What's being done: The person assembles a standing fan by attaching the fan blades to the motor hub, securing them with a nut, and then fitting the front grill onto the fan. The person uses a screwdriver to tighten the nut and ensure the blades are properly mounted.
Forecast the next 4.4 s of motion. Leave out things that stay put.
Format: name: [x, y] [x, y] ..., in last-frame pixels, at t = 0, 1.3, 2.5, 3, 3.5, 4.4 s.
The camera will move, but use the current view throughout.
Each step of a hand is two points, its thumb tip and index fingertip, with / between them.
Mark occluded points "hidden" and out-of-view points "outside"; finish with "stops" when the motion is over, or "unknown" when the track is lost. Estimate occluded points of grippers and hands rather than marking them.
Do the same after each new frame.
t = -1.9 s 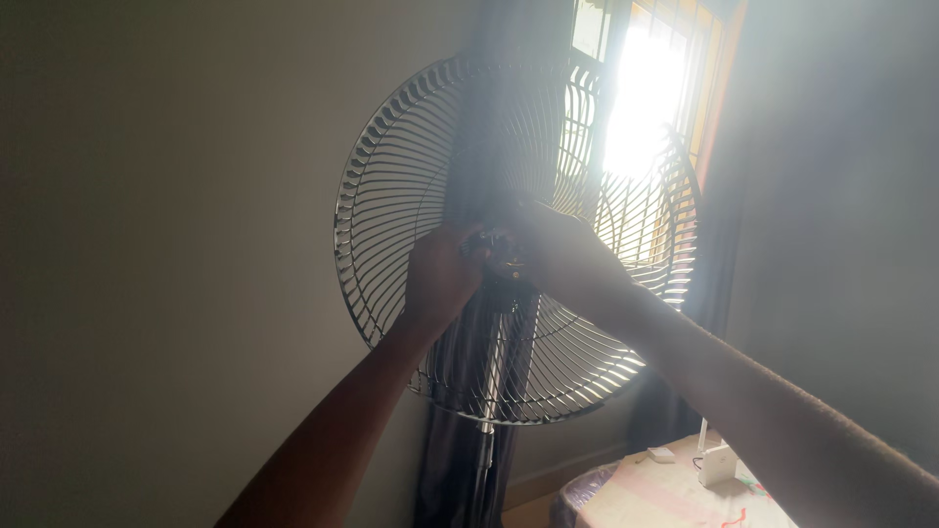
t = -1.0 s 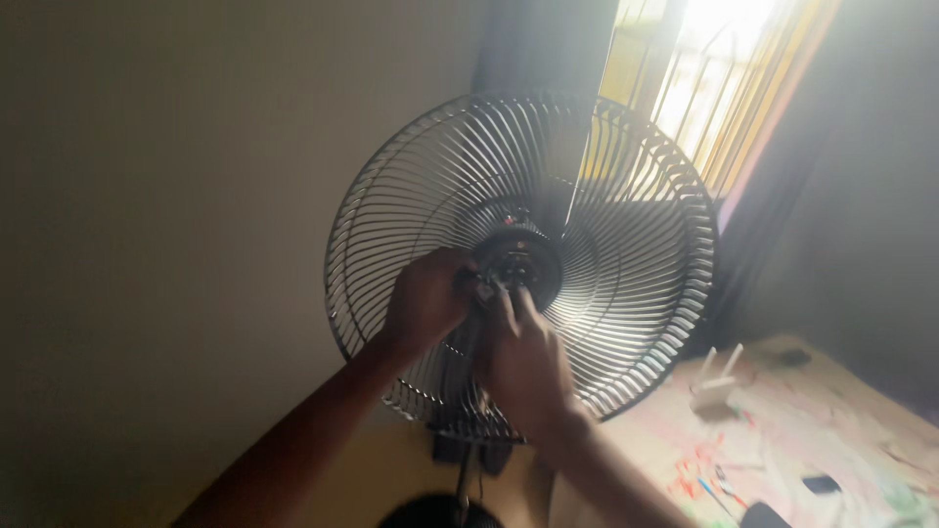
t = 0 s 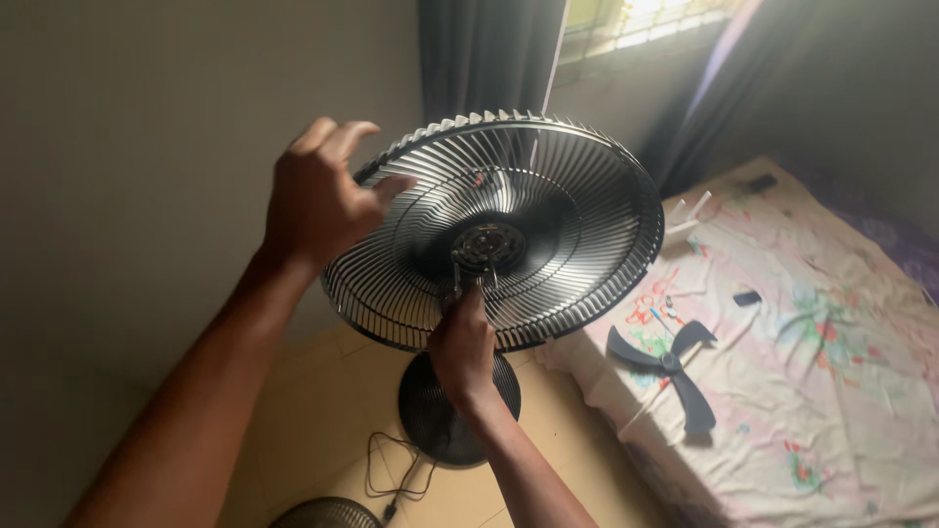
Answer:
black wire rear fan grille: [489, 236] [488, 243] [488, 248] [489, 244] [478, 250] [481, 258]
left hand: [420, 182]/[365, 134] [374, 158]/[401, 153] [374, 161]/[396, 158] [375, 162]/[396, 158] [397, 103]/[398, 148] [448, 181]/[459, 188]
right hand: [455, 305]/[464, 287] [458, 287]/[459, 302] [452, 285]/[458, 278] [450, 289]/[442, 286] [449, 292]/[452, 296] [446, 303]/[455, 297]

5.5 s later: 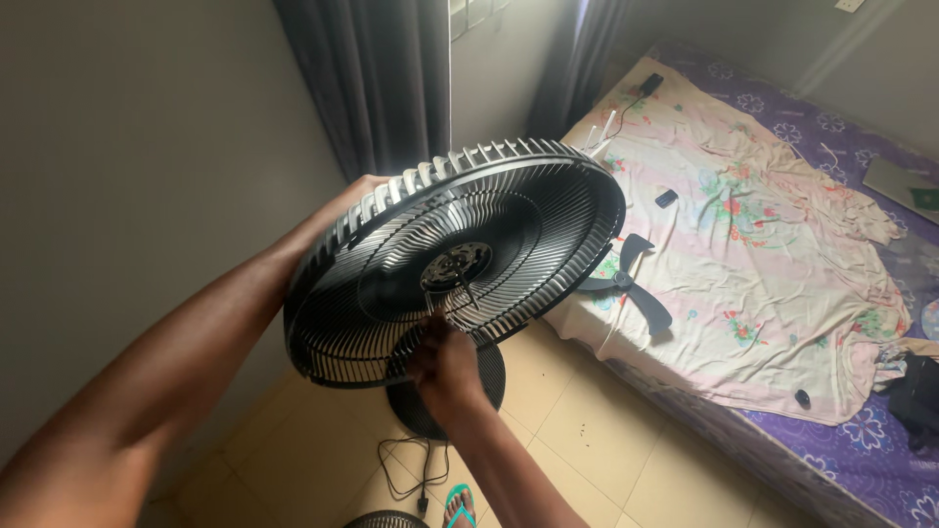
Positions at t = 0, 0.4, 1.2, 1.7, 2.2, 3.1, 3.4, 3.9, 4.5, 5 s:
left hand: [406, 201]/[414, 195] [406, 200]/[411, 192] [406, 197]/[412, 187] [409, 202]/[414, 189] [412, 200]/[415, 191] [409, 203]/[413, 194] [399, 176]/[404, 175] [403, 224]/[390, 209] [404, 209]/[383, 181] [375, 209]/[380, 183]
right hand: [442, 314]/[425, 323] [443, 319]/[452, 317] [439, 319]/[447, 317] [440, 318]/[441, 322] [445, 321]/[445, 321] [457, 312]/[445, 326] [450, 315]/[462, 313] [446, 329]/[455, 326] [450, 311]/[442, 324] [442, 305]/[448, 313]

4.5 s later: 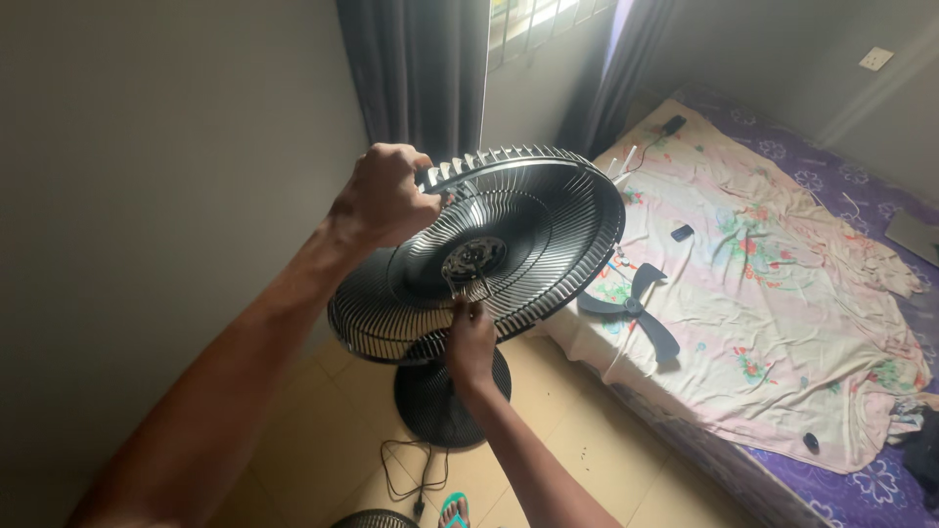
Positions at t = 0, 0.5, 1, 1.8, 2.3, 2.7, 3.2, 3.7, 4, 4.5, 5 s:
black wire rear fan grille: [474, 255] [476, 252] [468, 262] [476, 278] [459, 273] [457, 273] [454, 265] [475, 270] [470, 273] stops
left hand: [437, 194]/[422, 171] [414, 190]/[420, 172] [411, 197]/[415, 178] [454, 220]/[461, 223] [452, 212]/[474, 225] [450, 210]/[473, 220] [436, 201]/[450, 213] [435, 208]/[452, 199] [447, 234]/[464, 230] [441, 209]/[460, 215] [441, 211]/[458, 219]
right hand: [463, 296]/[454, 308] [456, 289]/[461, 299] [456, 293]/[460, 306] [470, 310]/[477, 304] [450, 313]/[457, 329] [449, 316]/[454, 320] [459, 303]/[449, 315] [461, 302]/[459, 314] [452, 303]/[458, 314] [462, 299]/[452, 312] [452, 320]/[461, 308]

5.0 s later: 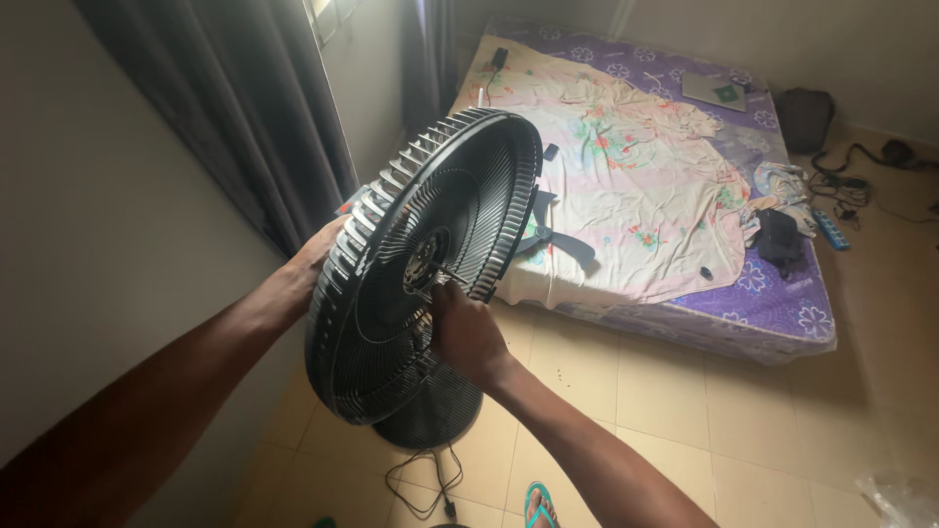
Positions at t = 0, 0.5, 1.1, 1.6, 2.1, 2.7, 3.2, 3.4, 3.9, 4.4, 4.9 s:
small clear-handled screwdriver: [424, 296] [424, 300] [417, 303] [425, 299] [460, 299] [567, 268] [543, 277] [547, 260] [549, 253] [534, 256] [482, 244]
left hand: [367, 216]/[388, 216] [371, 224]/[388, 217] [358, 220]/[384, 217] [363, 221]/[382, 214] [339, 232]/[352, 219] [266, 357]/[292, 359] [501, 292]/[502, 287] [480, 276]/[482, 276] [504, 267]/[503, 268] [500, 265]/[495, 272] [477, 212]/[470, 188]
right hand: [437, 317]/[440, 301] [438, 311]/[421, 306] [431, 298]/[425, 315] [430, 316]/[431, 301] [456, 294]/[459, 299] [559, 259]/[553, 266] [536, 287]/[538, 278] [535, 260]/[532, 256] [543, 261]/[538, 254] [532, 262]/[525, 257] [461, 241]/[458, 239]

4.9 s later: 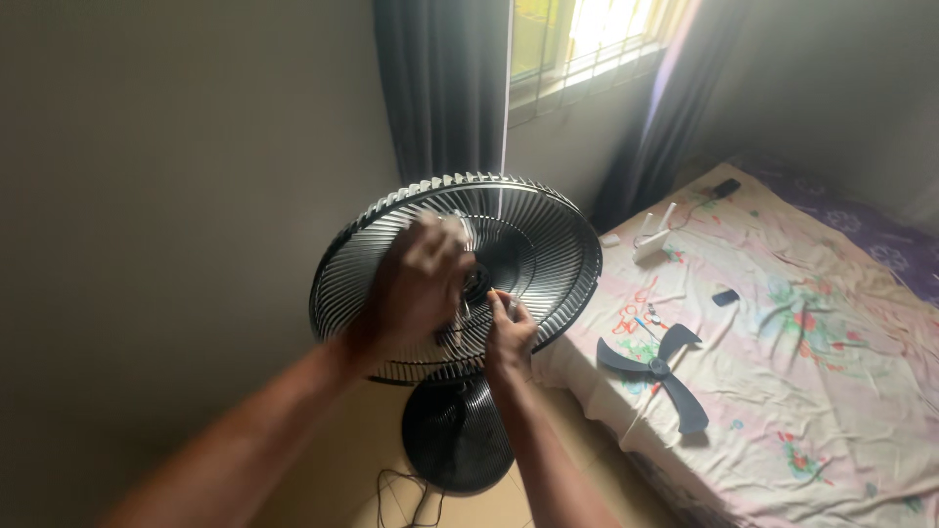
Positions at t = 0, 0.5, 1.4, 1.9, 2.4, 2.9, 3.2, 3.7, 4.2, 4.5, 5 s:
small clear-handled screwdriver: [512, 307] [498, 280] [473, 309] [503, 282] [499, 280] [503, 282] [507, 281] [503, 286] [495, 309] stops
left hand: [463, 256]/[462, 233] [456, 214]/[444, 183] [418, 200]/[440, 184] [422, 207]/[436, 195] [441, 203]/[438, 178] [447, 316]/[449, 308] [452, 318]/[452, 307] [469, 298]/[469, 307] [475, 290]/[471, 300] [476, 293]/[475, 296] [477, 294]/[477, 308]
right hand: [494, 292]/[495, 291] [481, 282]/[483, 280] [483, 281]/[479, 282] [482, 287]/[478, 286] [483, 283]/[473, 291] [481, 285]/[477, 290] [485, 289]/[475, 298] [490, 300]/[482, 294] [502, 330]/[507, 316] [500, 324]/[506, 317] [500, 321]/[503, 316]

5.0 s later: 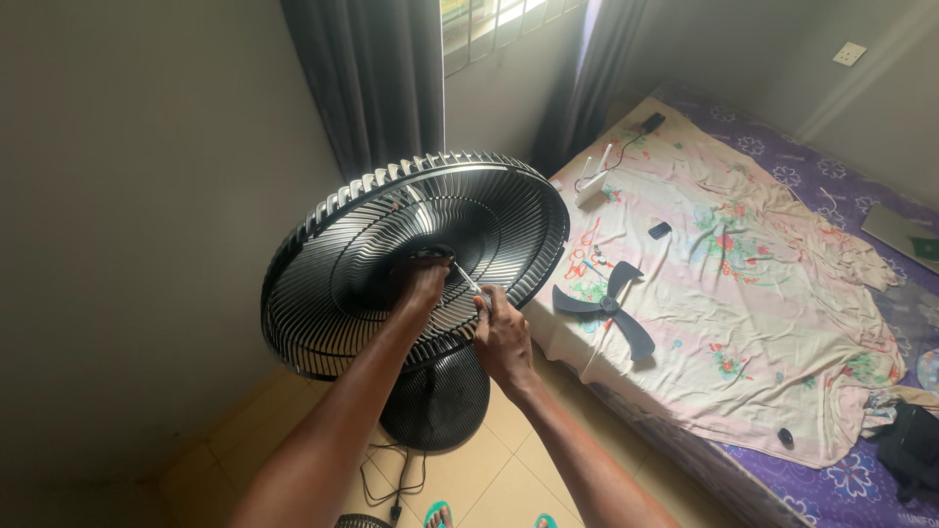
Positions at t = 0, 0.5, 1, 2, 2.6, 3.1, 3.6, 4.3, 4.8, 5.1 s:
small clear-handled screwdriver: [471, 283] [472, 280] [470, 276] [463, 273] [461, 277] [449, 281] [457, 282] [460, 280] [452, 281] [455, 270]
left hand: [443, 266]/[444, 279] [446, 266]/[443, 277] [447, 266]/[444, 277] [403, 140]/[412, 169] [374, 175]/[387, 189] [367, 178]/[384, 194] unknown
right hand: [480, 296]/[481, 291] [483, 294]/[483, 290] [481, 288]/[483, 290] [475, 285]/[478, 288] [478, 280]/[479, 295] [463, 284]/[457, 311] [467, 282]/[454, 302] [460, 285]/[473, 289] [466, 281]/[451, 302] [464, 283]/[472, 283]

